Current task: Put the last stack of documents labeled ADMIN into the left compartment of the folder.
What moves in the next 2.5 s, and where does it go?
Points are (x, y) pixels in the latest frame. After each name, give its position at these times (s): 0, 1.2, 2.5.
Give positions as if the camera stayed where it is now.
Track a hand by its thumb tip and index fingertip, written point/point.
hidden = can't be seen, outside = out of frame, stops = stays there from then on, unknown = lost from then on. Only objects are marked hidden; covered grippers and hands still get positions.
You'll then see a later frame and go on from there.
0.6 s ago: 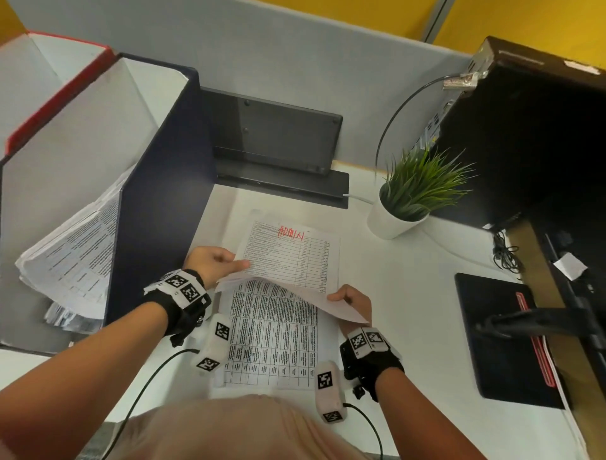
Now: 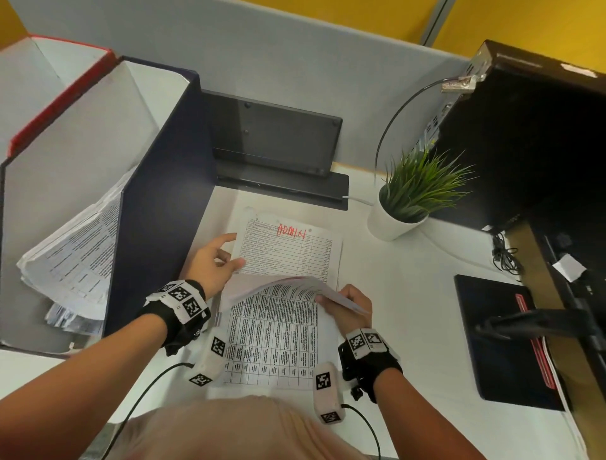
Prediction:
stack of printed documents labeled ADMIN: (280, 308) (288, 309) (298, 231)
left hand: (242, 258)/(240, 233) (284, 281)/(274, 263) (262, 256)/(254, 244)
right hand: (320, 298)/(335, 303) (330, 290)/(340, 287) (312, 265)/(328, 258)

